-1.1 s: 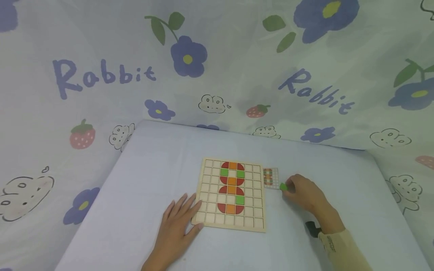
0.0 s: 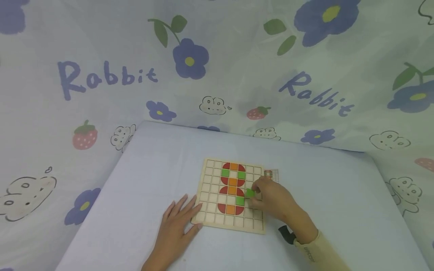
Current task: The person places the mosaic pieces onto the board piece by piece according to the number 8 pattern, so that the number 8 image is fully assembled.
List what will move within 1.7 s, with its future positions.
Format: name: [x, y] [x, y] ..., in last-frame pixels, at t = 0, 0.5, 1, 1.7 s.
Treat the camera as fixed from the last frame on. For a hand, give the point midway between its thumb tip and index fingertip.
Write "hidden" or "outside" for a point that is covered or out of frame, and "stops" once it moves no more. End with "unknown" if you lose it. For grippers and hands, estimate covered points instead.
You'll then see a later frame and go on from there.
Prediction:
green square mosaic tile: [250, 193] [229, 198] [222, 199] [222, 199]
right hand: [246, 197] [224, 202] [219, 202] [213, 205]

